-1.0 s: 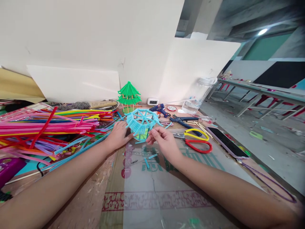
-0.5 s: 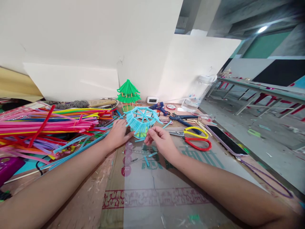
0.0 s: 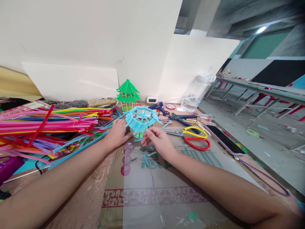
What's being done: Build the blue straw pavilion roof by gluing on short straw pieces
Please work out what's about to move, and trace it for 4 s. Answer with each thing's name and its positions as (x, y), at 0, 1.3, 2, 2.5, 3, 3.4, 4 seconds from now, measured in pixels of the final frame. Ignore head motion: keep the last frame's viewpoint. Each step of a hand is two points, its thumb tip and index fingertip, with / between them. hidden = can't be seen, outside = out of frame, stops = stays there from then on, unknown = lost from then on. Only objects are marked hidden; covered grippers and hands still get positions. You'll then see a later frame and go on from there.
small metal thread snips: (164, 120) hidden hidden hidden hidden (169, 97) (156, 125)
right hand: (144, 130)/(145, 136) (148, 133)/(149, 120) (153, 129)/(155, 121) (163, 115)/(163, 116) unknown

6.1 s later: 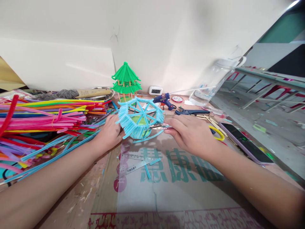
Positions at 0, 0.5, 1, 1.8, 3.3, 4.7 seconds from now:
left hand: (128, 128)/(132, 121) (129, 128)/(133, 120) (128, 129)/(130, 124) (128, 130)/(131, 124) (130, 130)/(130, 124) (131, 129)/(127, 125)
right hand: (166, 130)/(165, 125) (167, 129)/(167, 125) (166, 131)/(166, 126) (167, 130)/(167, 126) (169, 130)/(168, 125) (170, 126)/(170, 121)

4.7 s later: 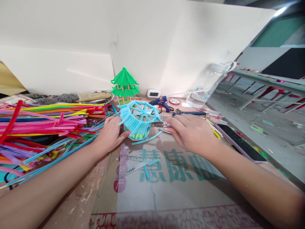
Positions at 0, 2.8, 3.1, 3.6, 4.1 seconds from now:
blue straw pavilion model: (139, 119) hidden (132, 116) (133, 119) (132, 119)
small metal thread snips: (162, 125) (155, 131) (158, 125) (157, 126) (153, 130)
right hand: (167, 127)/(167, 123) (159, 136)/(157, 132) (160, 130)/(157, 128) (159, 131)/(156, 132) (156, 134)/(151, 133)

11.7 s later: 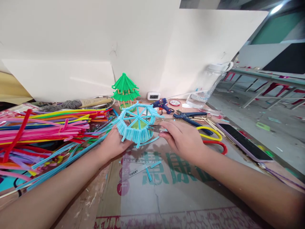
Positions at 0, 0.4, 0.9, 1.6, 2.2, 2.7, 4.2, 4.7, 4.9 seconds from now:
right hand: (160, 134)/(160, 126) (161, 132)/(161, 125) (162, 131)/(162, 124) (164, 131)/(161, 124) stops

